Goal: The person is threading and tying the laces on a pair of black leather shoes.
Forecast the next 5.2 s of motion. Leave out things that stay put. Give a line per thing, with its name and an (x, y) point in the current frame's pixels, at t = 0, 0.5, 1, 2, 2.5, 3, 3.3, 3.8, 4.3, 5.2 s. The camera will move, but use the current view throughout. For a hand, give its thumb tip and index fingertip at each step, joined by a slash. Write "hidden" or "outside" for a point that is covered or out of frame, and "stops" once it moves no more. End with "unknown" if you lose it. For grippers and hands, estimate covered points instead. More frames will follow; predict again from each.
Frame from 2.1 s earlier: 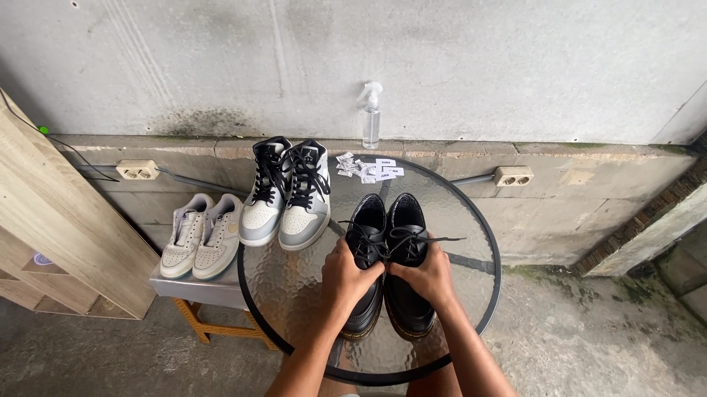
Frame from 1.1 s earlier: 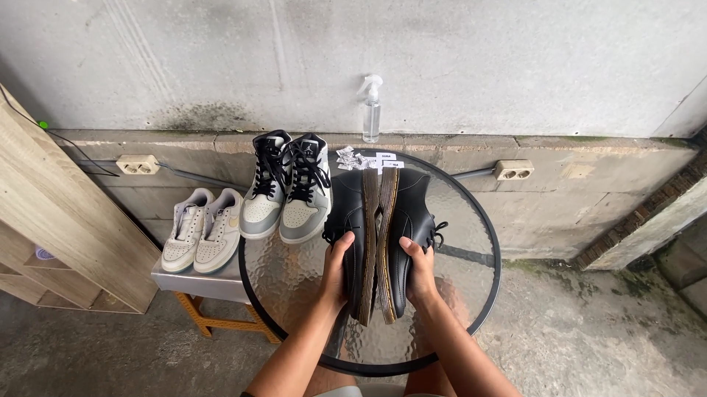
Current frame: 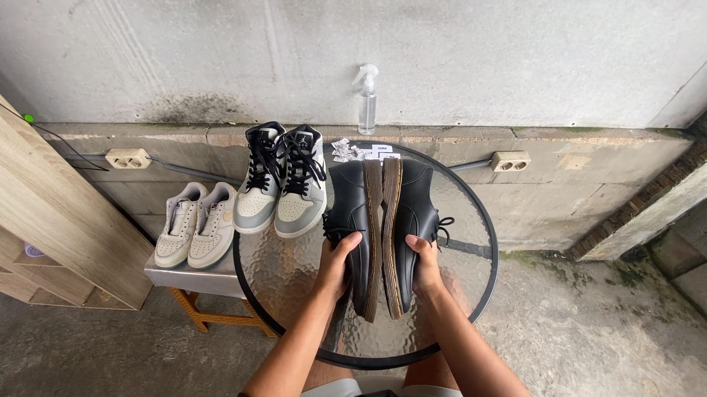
black leather shoe: (356, 237) (351, 239) (356, 256) (352, 253) (353, 254) (351, 245) (357, 240) stops
black leather shoe: (408, 236) (406, 237) (401, 258) (402, 257) (405, 257) stops
left hand: (365, 231)/(358, 231) (371, 234)/(343, 223) (378, 249)/(336, 224) (373, 259)/(335, 224) (366, 270)/(334, 224) (367, 260)/(328, 216) (372, 264)/(330, 221) (376, 270)/(333, 223) stops
right hand: (409, 236)/(413, 228) (389, 239)/(406, 228) (378, 262)/(422, 216) (373, 240)/(377, 215) (378, 221)/(380, 223) (351, 163)/(349, 164) (355, 157)/(340, 148) (354, 153)/(334, 156) (353, 152)/(336, 156) (349, 132)/(340, 129)

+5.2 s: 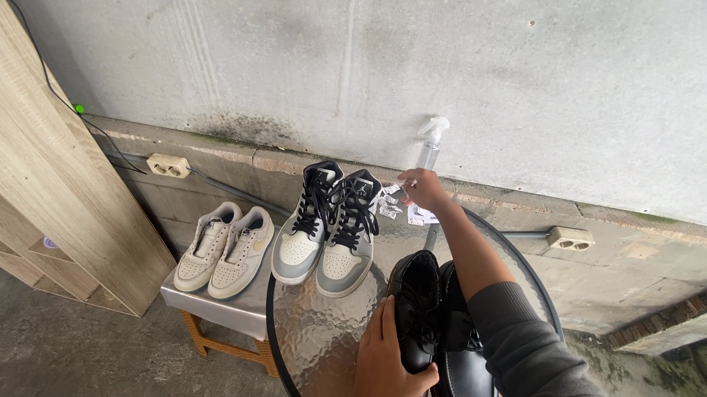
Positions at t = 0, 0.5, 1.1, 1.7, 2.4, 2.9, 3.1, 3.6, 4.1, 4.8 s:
small white silica gel packet: (407, 185) (390, 202) (422, 179) (436, 256) (436, 246) hidden hidden hidden hidden hidden
small white silica gel packet: hidden hidden hidden hidden hidden (417, 217) (417, 217) (417, 217) (417, 217) (440, 216)
left hand: (433, 367)/(390, 297) (433, 366)/(390, 297) (433, 365)/(389, 298) (437, 369)/(398, 302) (438, 369)/(401, 303) (440, 368)/(400, 303) (440, 364)/(397, 303) (425, 358)/(389, 299) (428, 359)/(391, 300) (442, 362)/(406, 292)
right hand: (408, 186)/(397, 180) (389, 213)/(394, 209) (423, 172)/(418, 176) (436, 260)/(428, 251) (442, 255)/(429, 246) (440, 199)/(452, 211) (440, 205)/(448, 212) (418, 206)/(423, 207) (422, 210)/(421, 206) (424, 204)/(424, 208)

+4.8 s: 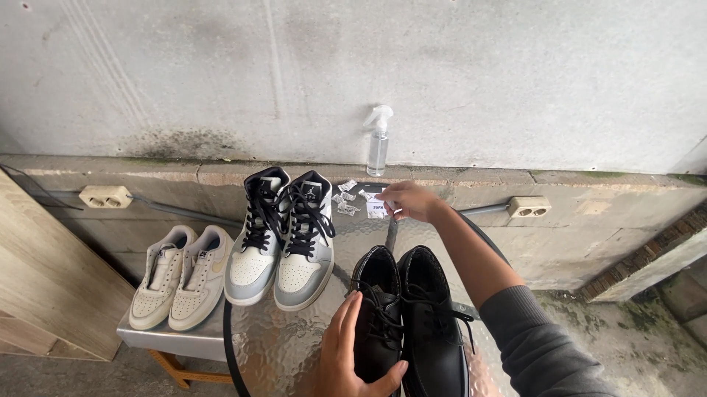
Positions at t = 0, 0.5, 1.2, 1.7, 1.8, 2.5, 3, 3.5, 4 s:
small white silica gel packet: (393, 207) (377, 214) (411, 228) hidden hidden hidden (446, 222) hidden hidden
left hand: (402, 362)/(358, 297) (423, 306)/(406, 274) (412, 374)/(401, 319) (408, 378)/(404, 322) stops
right hand: (376, 198)/(377, 201) (372, 222)/(374, 216) (403, 222)/(406, 225) (434, 171)/(472, 200) (432, 178)/(462, 209) (438, 183)/(456, 218) (441, 196)/(425, 211) (433, 212)/(422, 207) (435, 210)/(424, 207)

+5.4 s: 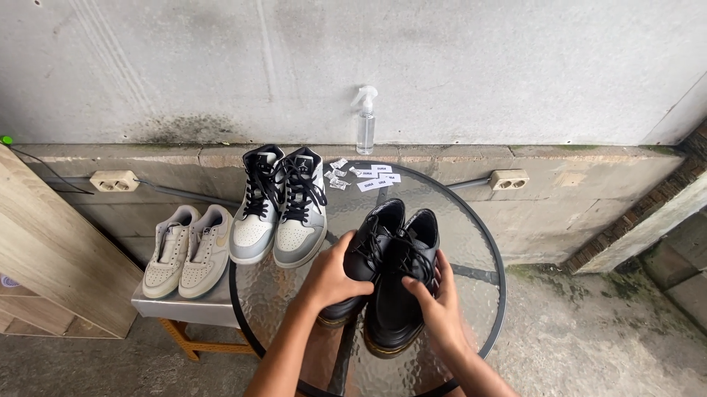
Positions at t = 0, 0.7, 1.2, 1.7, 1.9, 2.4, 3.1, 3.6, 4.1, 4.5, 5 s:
black leather shoe: (404, 282) (395, 299) stops
clear spray bottle: (366, 121) (366, 121) (366, 121) (366, 121) (366, 121) (359, 121) (371, 128) (537, 232) (530, 347) (471, 325) (492, 338)
left hand: (372, 288)/(355, 231) (412, 333)/(374, 226) (388, 344)/(356, 247) (378, 338)/(348, 247) (372, 323)/(348, 249) (350, 262)/(348, 248) (348, 265)/(347, 243) (380, 334)/(348, 246) (381, 339)/(351, 250) (391, 335)/(358, 241) (397, 339)/(369, 239)
right hand: (409, 279)/(438, 250) (452, 306)/(478, 265) (436, 295)/(420, 229) (411, 193)/(409, 170) (375, 135)/(390, 121) (346, 102)/(361, 107) (370, 91)/(367, 97) (542, 171)/(516, 189) (494, 331)/(498, 319) (428, 302)/(441, 304) (449, 317)/(467, 315)

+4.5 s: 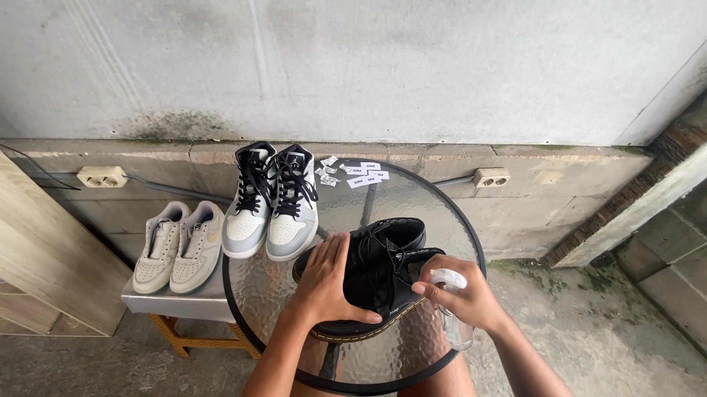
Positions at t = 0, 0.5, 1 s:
clear spray bottle: (453, 309) (472, 320) (507, 325)
right hand: (414, 288)/(426, 290) (433, 301)/(449, 299) (467, 312)/(473, 301)

